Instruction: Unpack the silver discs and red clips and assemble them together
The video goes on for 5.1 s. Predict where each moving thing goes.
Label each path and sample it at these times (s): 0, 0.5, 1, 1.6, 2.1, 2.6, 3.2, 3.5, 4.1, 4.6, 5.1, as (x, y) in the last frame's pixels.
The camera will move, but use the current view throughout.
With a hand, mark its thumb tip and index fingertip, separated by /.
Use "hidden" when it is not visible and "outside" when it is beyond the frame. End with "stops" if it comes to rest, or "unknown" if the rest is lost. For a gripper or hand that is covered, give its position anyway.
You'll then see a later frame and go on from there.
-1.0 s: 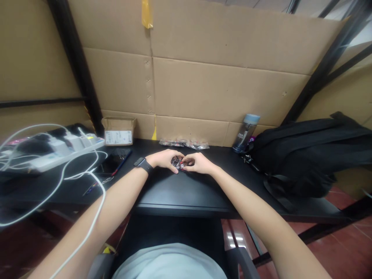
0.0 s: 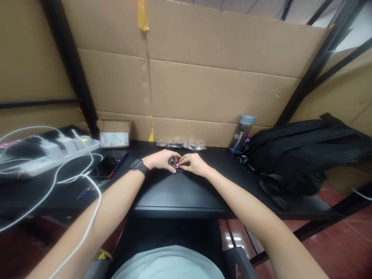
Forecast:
left hand: (175, 174)/(182, 160) (171, 174)/(179, 157) (171, 171)/(178, 161) (170, 171)/(179, 160) (169, 174)/(179, 161) (170, 172)/(178, 157) (172, 168)/(179, 154) (174, 165)/(177, 154) (176, 163)/(177, 155) (177, 161)/(179, 153) (182, 159)/(183, 153)

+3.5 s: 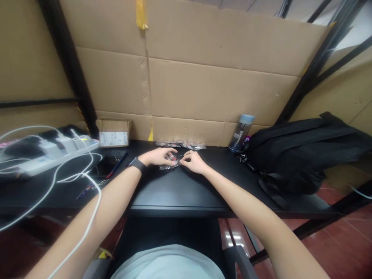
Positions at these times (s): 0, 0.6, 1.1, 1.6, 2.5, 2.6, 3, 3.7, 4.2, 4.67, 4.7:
clear plastic bag: (169, 163) (170, 166) (174, 165) (178, 164) (182, 157) (183, 158) (183, 157) (182, 161) (182, 164) stops
left hand: (174, 164)/(177, 153) (175, 162)/(176, 155) (177, 160)/(179, 153) (182, 158)/(182, 152) (179, 150)/(179, 147) (180, 152)/(180, 148) (181, 155)/(181, 152) (178, 158)/(180, 157) (175, 162)/(178, 162) (178, 168)/(179, 164) (178, 169)/(179, 164)
right hand: (180, 162)/(180, 163) (179, 162)/(179, 164) (181, 161)/(180, 161) (181, 160)/(181, 161) (185, 154)/(185, 156) (185, 154)/(186, 156) (185, 154)/(186, 156) (188, 158)/(185, 157) (190, 161)/(185, 162) (183, 167)/(184, 163) (183, 167)/(184, 163)

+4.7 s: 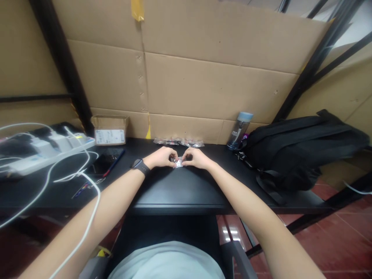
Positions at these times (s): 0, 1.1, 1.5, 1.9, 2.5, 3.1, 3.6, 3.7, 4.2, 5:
clear plastic bag: (179, 162) (180, 161) (177, 161) (158, 149) stops
left hand: (176, 166)/(178, 162) (179, 165)/(179, 159) (172, 164)/(176, 159) (154, 152)/(156, 148) (183, 170)/(185, 161) (176, 170)/(181, 160) (176, 172)/(181, 161) (176, 169)/(181, 159) (174, 170)/(180, 161) (155, 152)/(156, 141)
right hand: (182, 165)/(182, 161) (182, 167)/(182, 159) (182, 158)/(182, 151) (183, 158)/(183, 152) (184, 163)/(185, 155) (189, 169)/(185, 156) (189, 166)/(185, 156) (189, 165)/(185, 156) (189, 161)/(185, 154) (189, 160)/(185, 155)

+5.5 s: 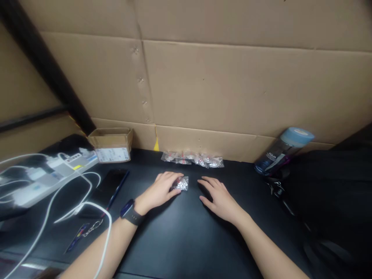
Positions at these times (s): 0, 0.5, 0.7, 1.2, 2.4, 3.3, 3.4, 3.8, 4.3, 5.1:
clear plastic bag: (181, 184) (189, 197) (189, 196) (192, 195) (190, 192) (189, 193) (190, 194) (188, 194) (194, 189) (200, 189)
left hand: (179, 190)/(184, 176) (187, 209)/(193, 195) (186, 202)/(192, 194) (187, 197)/(189, 198) (187, 191)/(187, 192) (192, 200)/(190, 191) (193, 200)/(191, 191) (191, 202)/(192, 189) (187, 194)/(187, 177) (182, 198)/(202, 191)
right hand: (202, 197)/(197, 182) (196, 208)/(193, 194) (197, 205)/(193, 195) (196, 204)/(193, 196) (199, 197)/(195, 198) (198, 197)/(196, 197) (198, 197)/(196, 198) (198, 196)/(197, 198) (202, 190)/(201, 192) (207, 185)/(206, 188)

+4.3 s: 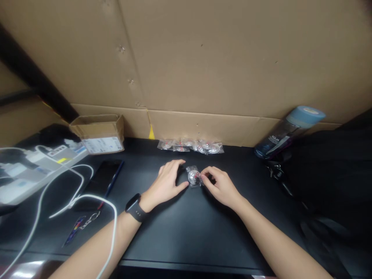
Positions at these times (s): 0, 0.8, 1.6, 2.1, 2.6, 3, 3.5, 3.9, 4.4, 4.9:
clear plastic bag: (194, 177) (200, 176) (204, 170) (205, 169) (207, 170) (204, 173) (199, 176) stops
left hand: (187, 182)/(186, 164) (182, 186)/(202, 178) (191, 187)/(201, 181) (188, 185)/(200, 177) (193, 187)/(201, 176) (191, 180)/(195, 172) (188, 177)/(189, 168) (189, 177)/(188, 166) (189, 179)/(187, 163) (187, 175)/(188, 163)
right hand: (203, 177)/(201, 179) (207, 172)/(207, 175) (219, 162)/(219, 166) (221, 169)/(212, 167) (216, 170)/(211, 169) (211, 177)/(208, 171) (208, 183)/(202, 173) (205, 182)/(200, 172) (201, 183)/(199, 171) (201, 183)/(201, 169)

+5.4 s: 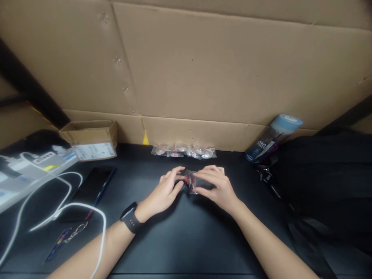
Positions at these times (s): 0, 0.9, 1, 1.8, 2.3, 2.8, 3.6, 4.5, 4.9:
clear plastic bag: (189, 182) (183, 181) (183, 180) (180, 177) (170, 170) (148, 159) (130, 150) (121, 154) (121, 154)
clear packet of discs and red clips: (160, 150) (160, 150) (160, 150) (160, 150) (160, 150) (160, 150) (160, 150) (160, 151) (149, 159)
left hand: (182, 182)/(185, 169) (177, 172)/(170, 163) (177, 173)/(170, 164) (173, 171)/(167, 163) (159, 159)/(153, 154) unknown
right hand: (193, 190)/(192, 175) (198, 187)/(197, 190) (198, 188)/(198, 192) (197, 188)/(196, 190) (197, 190)/(196, 191) stops

